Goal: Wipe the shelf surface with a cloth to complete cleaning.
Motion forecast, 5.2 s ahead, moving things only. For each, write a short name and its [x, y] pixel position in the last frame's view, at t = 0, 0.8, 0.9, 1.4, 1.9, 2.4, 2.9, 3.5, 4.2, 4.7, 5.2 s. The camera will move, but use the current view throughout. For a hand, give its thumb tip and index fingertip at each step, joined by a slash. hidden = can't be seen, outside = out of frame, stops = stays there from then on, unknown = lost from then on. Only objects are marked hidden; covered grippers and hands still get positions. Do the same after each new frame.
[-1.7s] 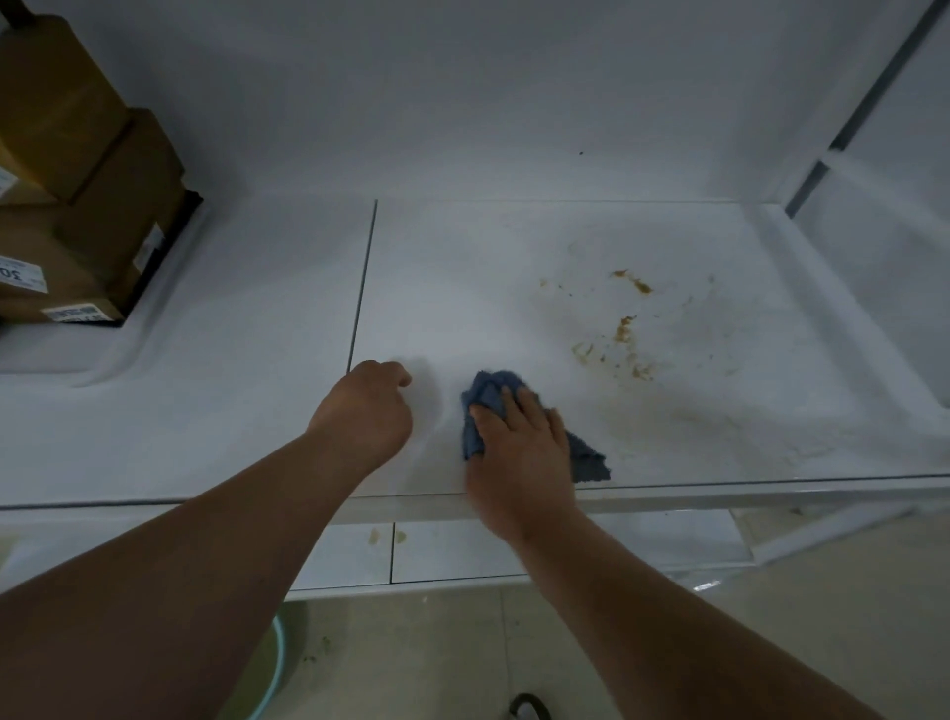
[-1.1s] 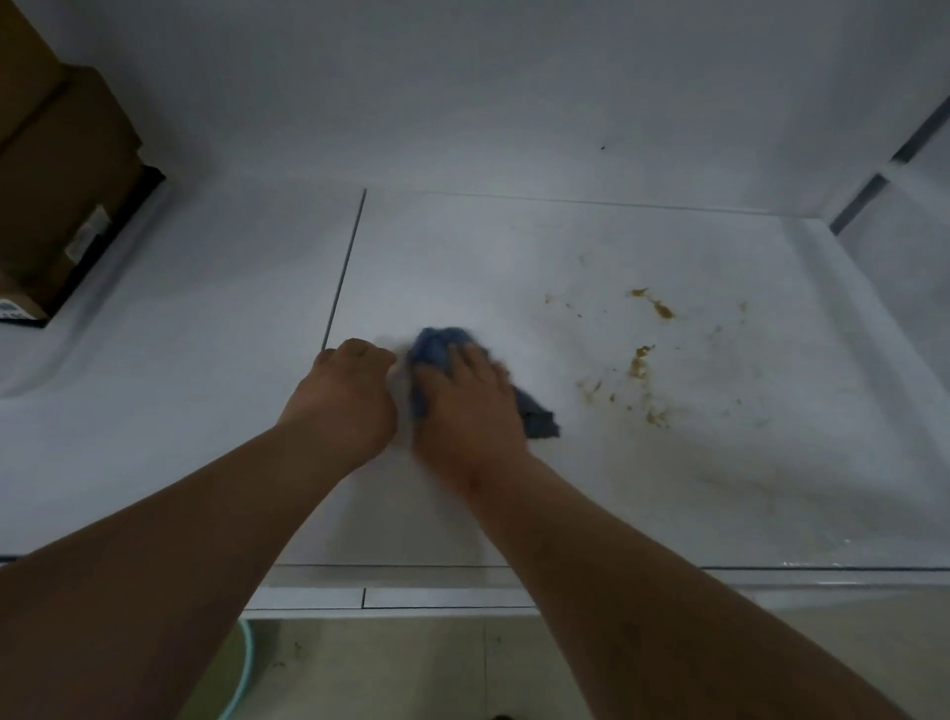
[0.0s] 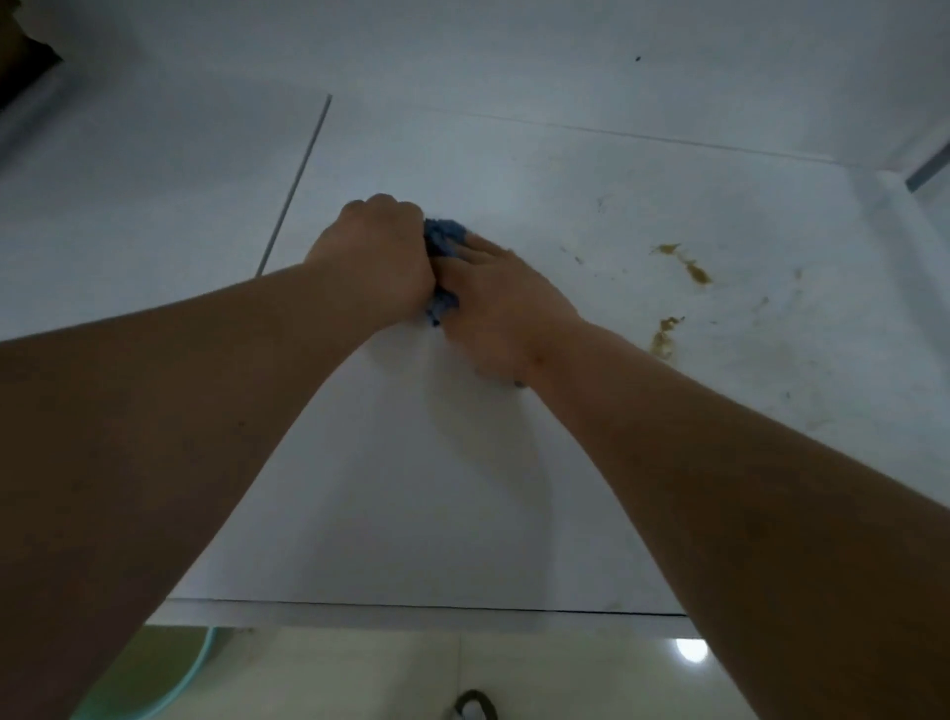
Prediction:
blue cleaning cloth: [453, 275] [514, 182] [501, 180] [504, 164] [509, 136] [556, 141] [642, 142] [669, 170] [658, 154] [718, 160] [853, 180]
left hand: [406, 255]/[406, 257] [451, 202]/[451, 210] [440, 186]/[435, 200] [452, 157]/[436, 171] [460, 131]/[444, 143] [507, 134]/[494, 144] [554, 144]/[538, 156] [590, 177]/[580, 182] [628, 158]/[622, 163] [675, 164]/[668, 172] [705, 161]/[698, 150]
right hand: [431, 286]/[409, 250] [492, 204]/[490, 179] [467, 212]/[453, 185] [476, 187]/[459, 177] [476, 153]/[452, 138] [524, 158]/[514, 144] [618, 160]/[611, 156] [643, 188]/[635, 170] [625, 178]/[605, 153] [680, 185]/[671, 151] [831, 172]/[815, 178]

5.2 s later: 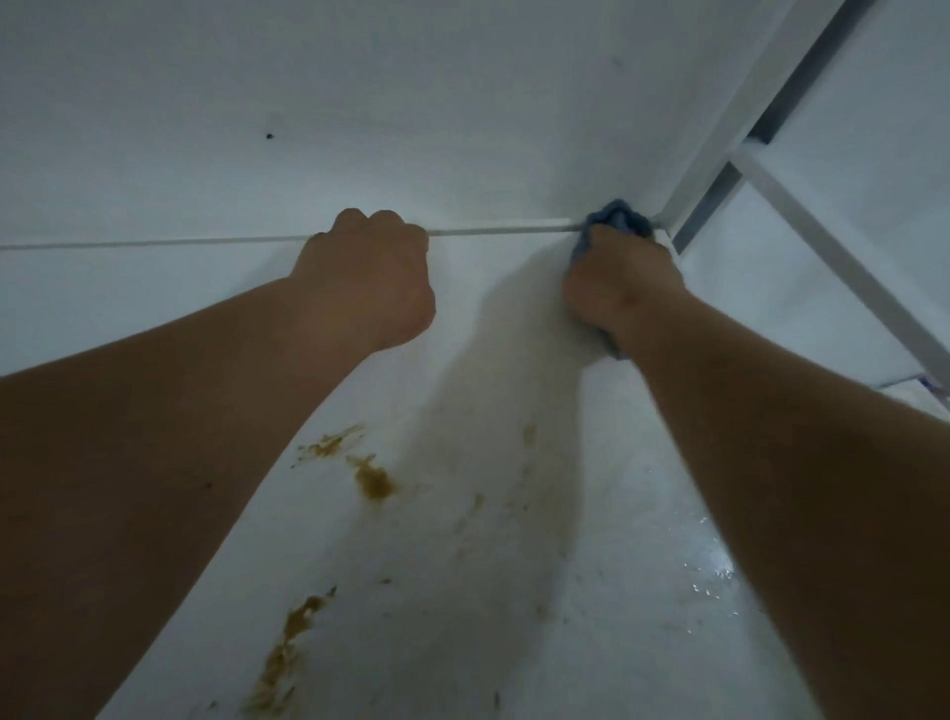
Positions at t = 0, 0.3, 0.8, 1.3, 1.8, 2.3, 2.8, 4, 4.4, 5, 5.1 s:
blue cleaning cloth: [615, 252] [509, 281] [565, 273] [682, 332] [550, 332] [475, 336] hidden hidden hidden [213, 540] [66, 662]
left hand: [410, 267]/[412, 243] [438, 269]/[429, 270] [419, 276]/[422, 254] [423, 306]/[426, 293] [372, 327]/[385, 308] [247, 355]/[258, 347] unknown
right hand: [582, 252]/[581, 245] [506, 288]/[478, 270] [537, 308]/[550, 264] [661, 337]/[662, 334] [536, 324]/[520, 292] [458, 326]/[452, 303] unknown

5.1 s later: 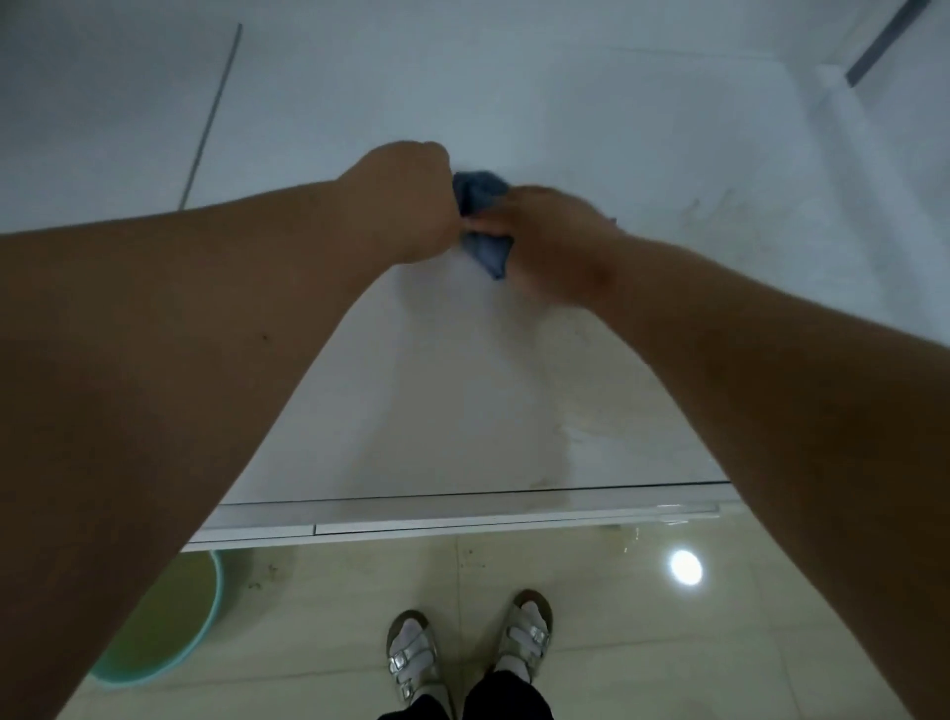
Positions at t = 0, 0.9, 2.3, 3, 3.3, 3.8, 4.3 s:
blue cleaning cloth: [488, 220] [534, 256] [628, 366] [594, 399] [567, 461] [596, 487] [649, 464]
left hand: [433, 202]/[420, 190] [454, 269]/[449, 249] [472, 378]/[466, 341] [464, 390]/[461, 361] [475, 400]/[466, 371] [519, 395]/[520, 358] [592, 390]/[585, 360]
right hand: [513, 240]/[467, 210] [526, 291]/[500, 280] [623, 379]/[576, 357] [557, 453]/[530, 397] [572, 523]/[544, 465] [611, 518]/[564, 454] [651, 521]/[614, 442]

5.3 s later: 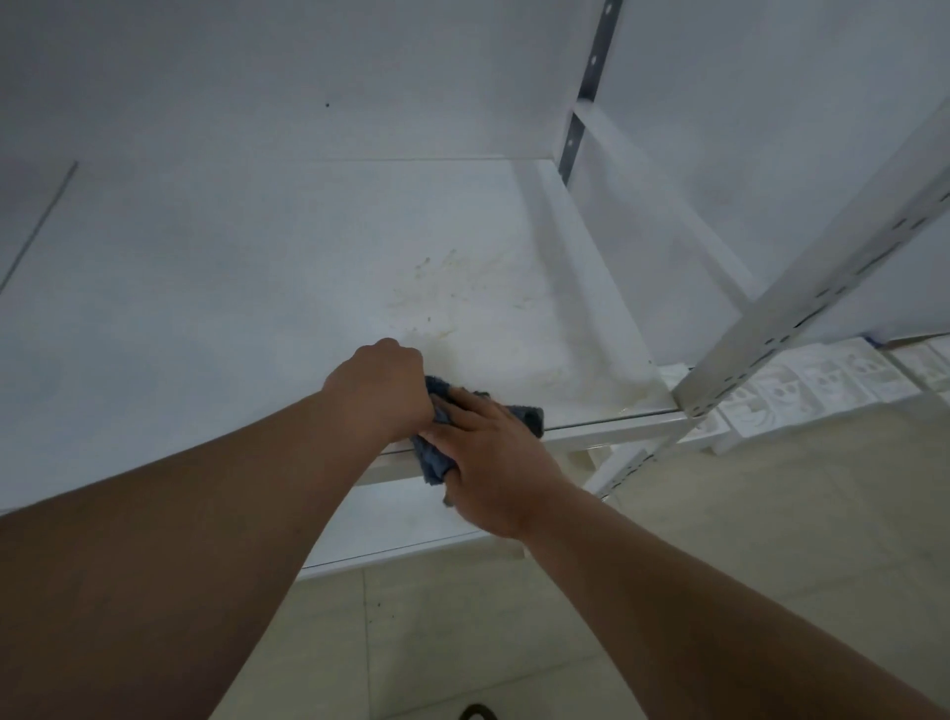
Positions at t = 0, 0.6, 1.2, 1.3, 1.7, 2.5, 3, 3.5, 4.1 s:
blue cleaning cloth: [453, 428] [533, 417] [602, 400] [612, 389] [578, 389] [596, 342] [591, 343] [560, 345] [500, 331]
left hand: [414, 395]/[407, 389] [449, 402]/[443, 389] [461, 393]/[458, 389] [463, 391]/[460, 390] [467, 389]/[462, 394] [440, 371]/[434, 380] [464, 379]/[451, 375] [424, 358]/[421, 371] [362, 348]/[369, 340]
right hand: [442, 462]/[410, 414] [540, 443]/[516, 393] [595, 409]/[587, 357] [605, 392]/[607, 344] [579, 409]/[568, 349] [570, 363]/[579, 313] [567, 355]/[576, 310] [555, 345]/[545, 315] [476, 352]/[477, 303]

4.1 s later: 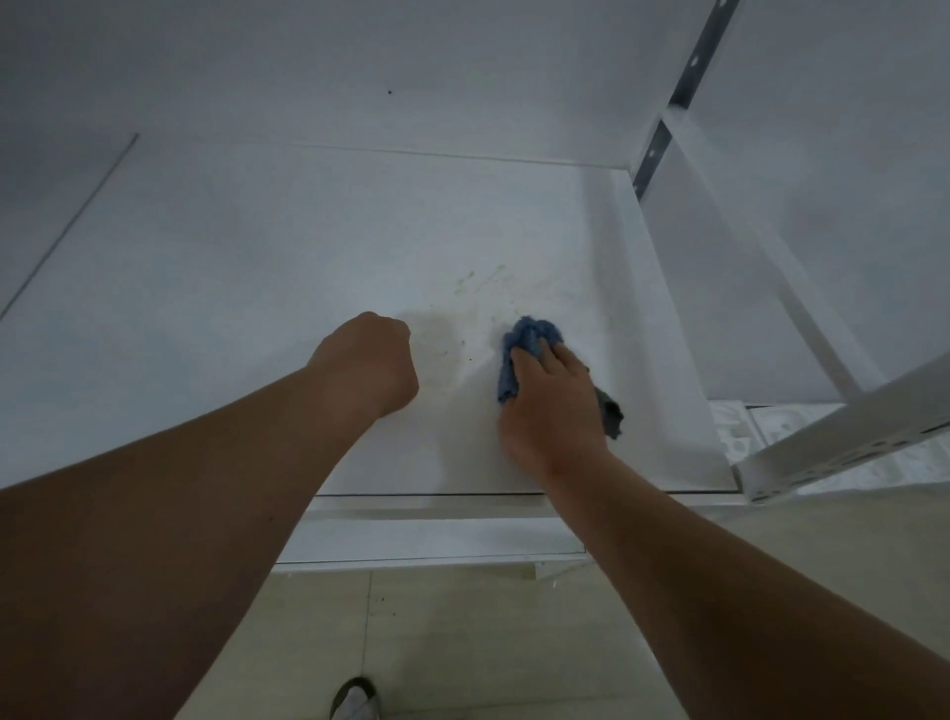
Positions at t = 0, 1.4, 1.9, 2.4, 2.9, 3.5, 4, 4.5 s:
blue cleaning cloth: [540, 367] [488, 372] [501, 346] [464, 336] [424, 344] [465, 370] [365, 376] [373, 358]
left hand: [386, 368]/[396, 358] [374, 352]/[384, 352] [344, 351]/[369, 338] [331, 347]/[351, 342] [333, 344]/[349, 336] [367, 363]/[379, 348] [338, 327]/[353, 315] [353, 310]/[369, 288]
right hand: [510, 388]/[520, 331] [458, 411]/[465, 361] [487, 372]/[489, 329] [447, 359]/[446, 312] [409, 367]/[401, 328] [448, 419]/[441, 374] [365, 402]/[332, 364] [362, 403]/[334, 356]

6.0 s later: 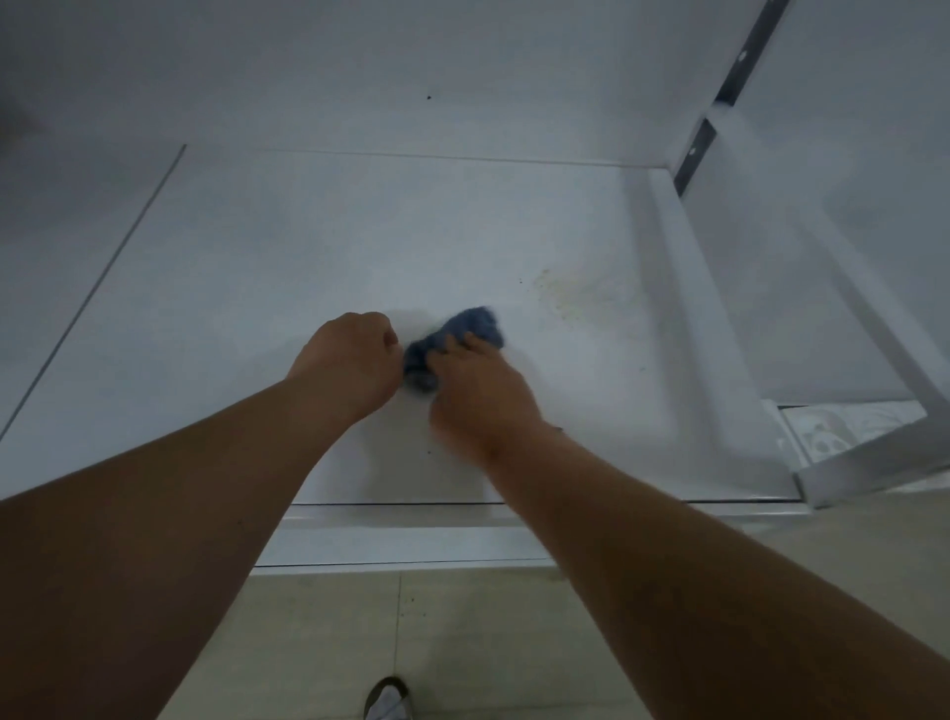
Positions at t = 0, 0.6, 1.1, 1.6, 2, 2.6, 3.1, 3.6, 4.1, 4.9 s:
blue cleaning cloth: [453, 352] [502, 365] [502, 319] [513, 275] [516, 334] [486, 415] [472, 477] [611, 419] [734, 430] [631, 333]
left hand: [385, 340]/[388, 347] [431, 358]/[435, 341] [437, 305]/[440, 301] [444, 298]/[449, 278] [454, 323]/[462, 312] [425, 370]/[434, 338] [456, 381]/[464, 341] [561, 385]/[560, 355] [608, 376]/[611, 354] [558, 323]/[561, 299]
right hand: [442, 388]/[426, 351] [474, 404]/[464, 350] [481, 351]/[472, 304] [503, 302]/[495, 257] [519, 358]/[498, 330] [503, 450]/[466, 411] [499, 516]/[454, 477] [598, 459]/[577, 417] [707, 465]/[720, 403] [612, 359]/[613, 312]

